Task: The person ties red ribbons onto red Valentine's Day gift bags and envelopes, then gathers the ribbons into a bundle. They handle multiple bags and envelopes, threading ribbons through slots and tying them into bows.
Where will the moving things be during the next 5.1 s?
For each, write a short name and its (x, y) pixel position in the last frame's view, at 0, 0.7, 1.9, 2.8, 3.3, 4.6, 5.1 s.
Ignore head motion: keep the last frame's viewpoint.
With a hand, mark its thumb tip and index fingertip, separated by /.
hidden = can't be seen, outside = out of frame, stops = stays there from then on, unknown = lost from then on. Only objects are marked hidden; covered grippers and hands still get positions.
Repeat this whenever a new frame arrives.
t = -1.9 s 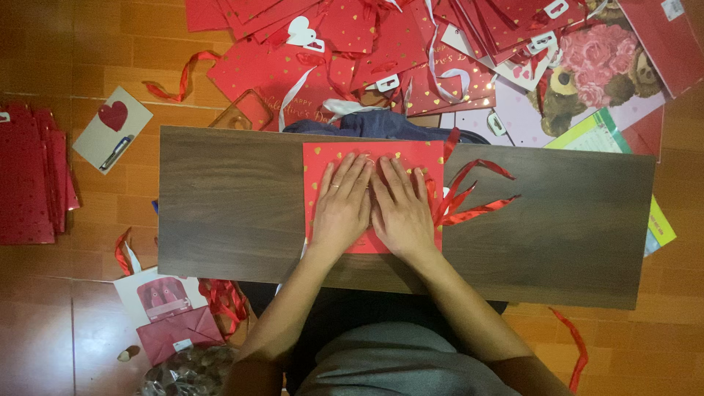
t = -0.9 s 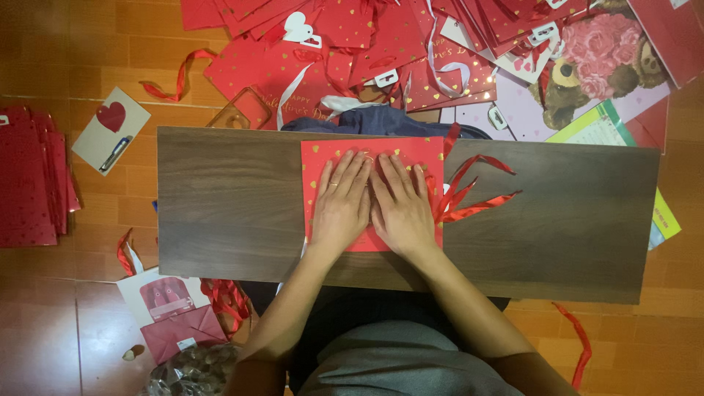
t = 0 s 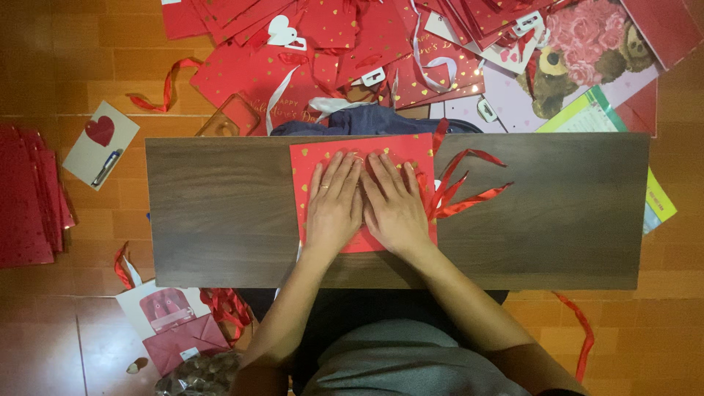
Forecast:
red Valentine's gift bag with gold hearts: (365, 194) (367, 190) (364, 183) (335, 172) (332, 172) (346, 164) (344, 168)
red ribbon handle: hidden (392, 197) (425, 193) (391, 151) (387, 161) (382, 149) (388, 151)
left hand: (356, 191)/(355, 161) (366, 187)/(361, 161) (420, 219)/(418, 220) (394, 177)/(390, 167) (394, 177)/(387, 168) (380, 170)/(380, 170) (393, 183)/(388, 177)
right hand: (367, 205)/(365, 169) (420, 201)/(409, 184) (402, 208)/(414, 169) (418, 184)/(420, 166) (412, 167)/(408, 150) (439, 182)/(410, 167) (411, 181)/(410, 170)

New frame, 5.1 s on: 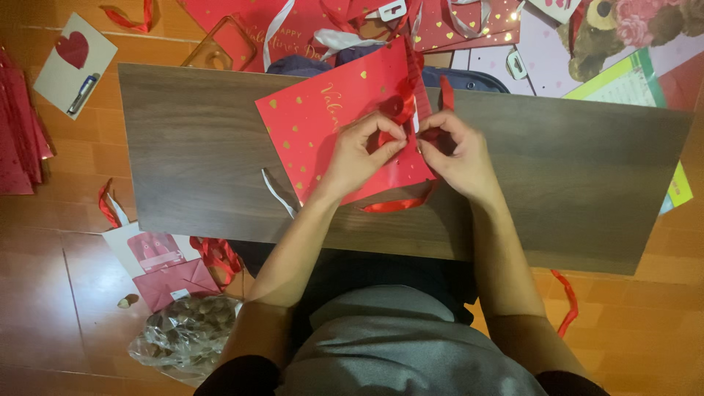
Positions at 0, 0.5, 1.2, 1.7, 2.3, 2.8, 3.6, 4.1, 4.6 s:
red Valentine's gift bag with gold hearts: (348, 123) (348, 123) (342, 126) (348, 127) (335, 126) (331, 123) (339, 124) (332, 125) (338, 111)
red ribbon handle: (400, 108) (402, 106) (382, 106) (383, 103) (370, 103) (352, 107) (360, 121) (362, 113) (364, 105)
left hand: (402, 145)/(397, 138) (404, 144)/(400, 132) (396, 139)/(395, 123) (383, 139)/(377, 112) (387, 95)/(385, 89) (382, 93)/(381, 90) (372, 90)/(366, 90) (405, 129)/(392, 74) (389, 121)/(372, 86)
right hand: (422, 144)/(422, 131) (424, 142)/(426, 136) (408, 138)/(406, 135) (427, 118)/(425, 102) (403, 115)/(403, 93) (398, 99)/(403, 86) (419, 98)/(414, 87) (429, 90)/(418, 79) (416, 119)/(417, 100)

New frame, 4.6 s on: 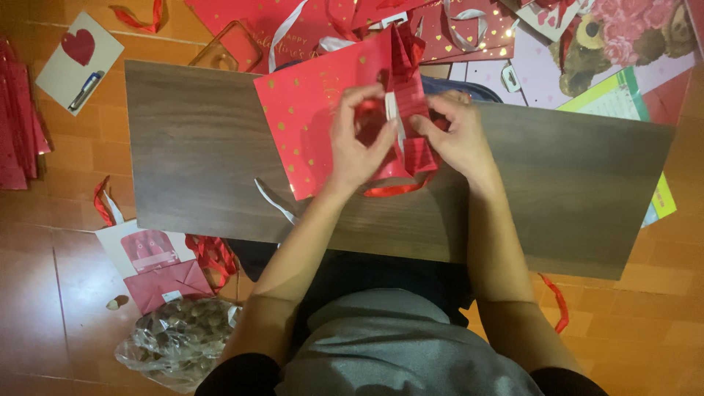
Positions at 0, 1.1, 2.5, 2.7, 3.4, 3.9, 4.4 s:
red Valentine's gift bag with gold hearts: (341, 113) (334, 104) (335, 116) (340, 116) (344, 117) (348, 118) (334, 136)
red ribbon handle: (367, 108) (407, 199) stops
red ribbon handle: hidden hidden (353, 89) (348, 90) (354, 94) (360, 101) (364, 109)
left hand: (391, 124)/(376, 90) (411, 130)/(397, 100) (394, 107)/(391, 100) (396, 99)/(389, 97) (398, 104)/(395, 96) (396, 97)/(392, 85) (396, 152)/(390, 140)
right hand: (416, 124)/(418, 105) (426, 108)/(418, 85) (432, 100)/(433, 78) (421, 106)/(423, 96) (419, 108)/(422, 101) (422, 109)/(423, 101) (415, 115)/(410, 101)

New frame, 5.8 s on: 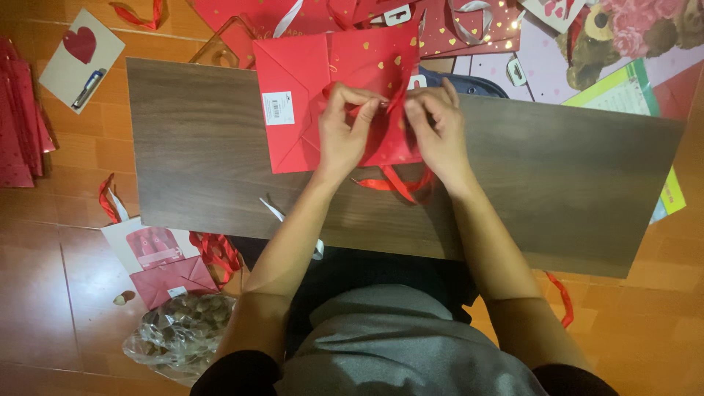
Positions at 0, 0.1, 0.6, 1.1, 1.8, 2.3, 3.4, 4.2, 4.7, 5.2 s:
red Valentine's gift bag with gold hearts: (339, 100) (340, 99) (344, 94) (346, 97) (243, 106) (185, 137) stops
red ribbon handle: (394, 184) (394, 184) (394, 184) (394, 184) (345, 140) (390, 149) (437, 202) stops
red ribbon handle: (354, 110) (359, 112) hidden hidden (283, 164) stops
loose red ribbon: hidden hidden hidden hidden (449, 125) (491, 119) (494, 158) stops
red Valentine's gift bag with gold hearts: hidden hidden hidden hidden hidden hidden outside outside (391, 114) (372, 131)
left hand: (377, 101)/(368, 104) (379, 103)/(370, 108) (409, 186)/(406, 157) (381, 159)/(387, 97) (305, 129)/(292, 82) (378, 129)/(356, 77) (374, 68)/(381, 50) (376, 86)/(384, 71) (406, 122)/(405, 81) (406, 117)/(406, 83)
right hand: (409, 103)/(409, 112) (415, 101)/(412, 111) (416, 101)/(416, 110) (419, 107)/(418, 112) (363, 184)/(365, 135) (395, 201)/(401, 142) (351, 20)/outside outside (489, 129)/(501, 126) (428, 17)/outside

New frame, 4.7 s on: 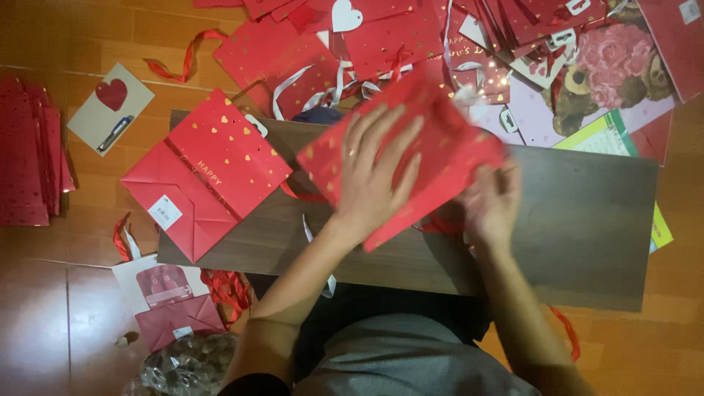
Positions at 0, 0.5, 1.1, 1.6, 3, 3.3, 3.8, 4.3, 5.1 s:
red Valentine's gift bag with gold hearts: (405, 154) (385, 168) (377, 156) (377, 162) (415, 238) stops
red Valentine's gift bag with gold hearts: hidden hidden (410, 21) (407, 21) (482, 80) (425, 164) (389, 191) (359, 188) (369, 177)
white gift bag with pink hearts: hidden hidden hidden (345, 31) (434, 143) (408, 252) stops
red gift bag with white heart tag: (380, 17) (380, 17) (380, 17) outside (552, 44) (489, 91) stops
red ribbon handle: hidden hidden hidden hidden hidden hidden (465, 176) (465, 176) (442, 188)
left hand: (413, 160)/(413, 126) (410, 155)/(410, 125) (413, 160)/(413, 138) (410, 161)/(410, 141) (410, 228)/(394, 210) (407, 191)/(388, 159) (444, 202)/(441, 160) (434, 198)/(430, 143) (426, 176)/(422, 151)
right hand: (486, 166)/(496, 163) (426, 70)/(433, 44) (402, 56)/(377, 7) (404, 36)/(381, 2) (560, 115)/(531, 85) (483, 201)/(445, 195) (501, 192)/(485, 174) (491, 181)/(480, 164) (416, 192)/(418, 151)

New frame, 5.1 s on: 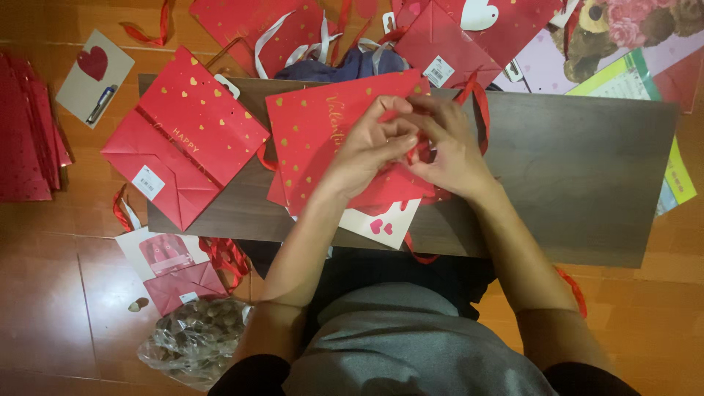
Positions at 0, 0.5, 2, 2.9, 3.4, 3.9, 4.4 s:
red ribbon handle: (416, 152) (392, 116) (366, 111) (364, 111) (365, 112) (361, 111) (367, 141)
left hand: (411, 139)/(408, 111) (409, 112)/(415, 88) (414, 118)/(406, 117) (416, 127)/(416, 112) (413, 124)/(413, 116) (405, 114)/(402, 110) (424, 214)/(436, 135)
right hand: (405, 157)/(404, 112) (415, 151)/(431, 90) (444, 124)/(442, 108) (424, 127)/(432, 118) (424, 131)/(434, 117) (431, 128)/(439, 119) (454, 117)/(442, 109)

